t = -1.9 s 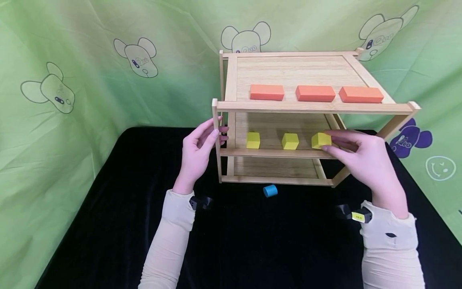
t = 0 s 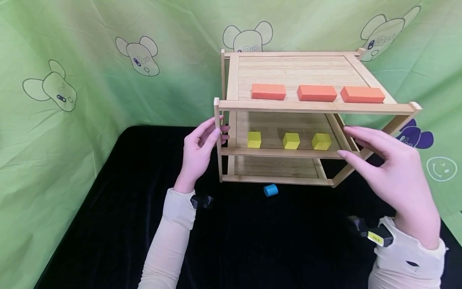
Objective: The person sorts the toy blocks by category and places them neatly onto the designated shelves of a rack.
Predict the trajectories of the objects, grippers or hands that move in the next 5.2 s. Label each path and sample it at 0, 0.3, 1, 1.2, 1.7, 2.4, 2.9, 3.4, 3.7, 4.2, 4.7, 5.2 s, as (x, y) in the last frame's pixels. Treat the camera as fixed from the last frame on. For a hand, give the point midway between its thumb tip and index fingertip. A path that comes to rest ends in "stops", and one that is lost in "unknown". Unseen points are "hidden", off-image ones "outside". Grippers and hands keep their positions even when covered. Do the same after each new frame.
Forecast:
right hand: (358, 143) (383, 138) (432, 128) (430, 129) (386, 141) (312, 166) (295, 177) (288, 184) (286, 187) (283, 191) (282, 193) (279, 190)

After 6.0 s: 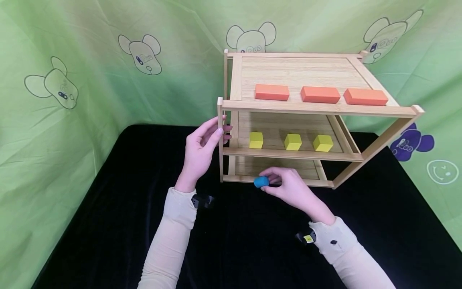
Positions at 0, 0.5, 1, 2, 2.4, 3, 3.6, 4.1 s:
blue cylinder block: (261, 182) (259, 175) (253, 169) stops
right hand: (273, 182) (270, 174) (265, 169) (262, 168) (268, 170) (274, 177) (288, 170) (314, 156)

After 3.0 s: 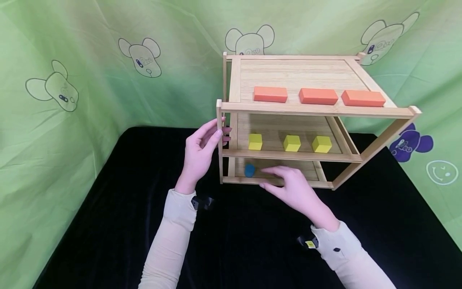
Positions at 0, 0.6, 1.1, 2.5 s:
right hand: (273, 178) (287, 171) (313, 157) (439, 130)

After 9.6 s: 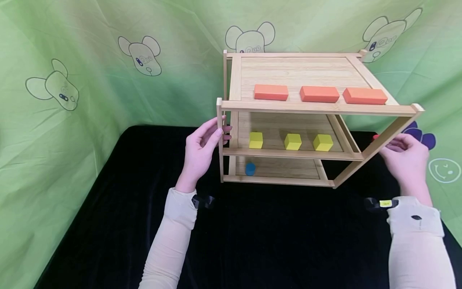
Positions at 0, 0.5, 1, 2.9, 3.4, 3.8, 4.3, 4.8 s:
red cylinder block: (376, 137) (391, 134) (408, 131) (430, 130) (409, 135) (384, 139) (351, 144) (326, 152)
right hand: (390, 140) (397, 137) (414, 130) (441, 129) (423, 132) unknown

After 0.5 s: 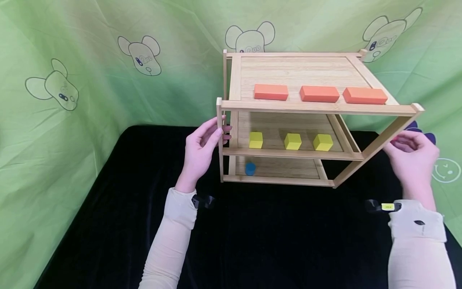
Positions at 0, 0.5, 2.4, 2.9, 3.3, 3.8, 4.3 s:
red cylinder block: (391, 134) (408, 131) (430, 130) (409, 135) (384, 139) (351, 144) (325, 152)
right hand: (397, 136) (414, 130) (441, 129) (423, 132) unknown

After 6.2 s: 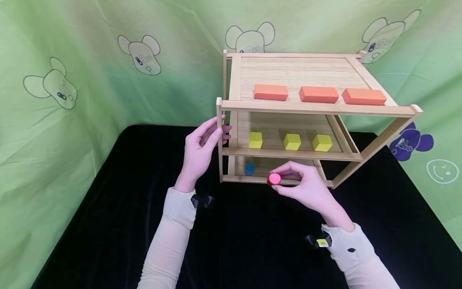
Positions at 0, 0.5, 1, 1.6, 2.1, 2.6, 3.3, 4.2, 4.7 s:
red cylinder block: (274, 180) (273, 176) (275, 171) stops
right hand: (285, 180) (286, 176) (287, 172) (287, 170) (288, 169) (285, 169) (282, 172) (368, 146) (430, 134)

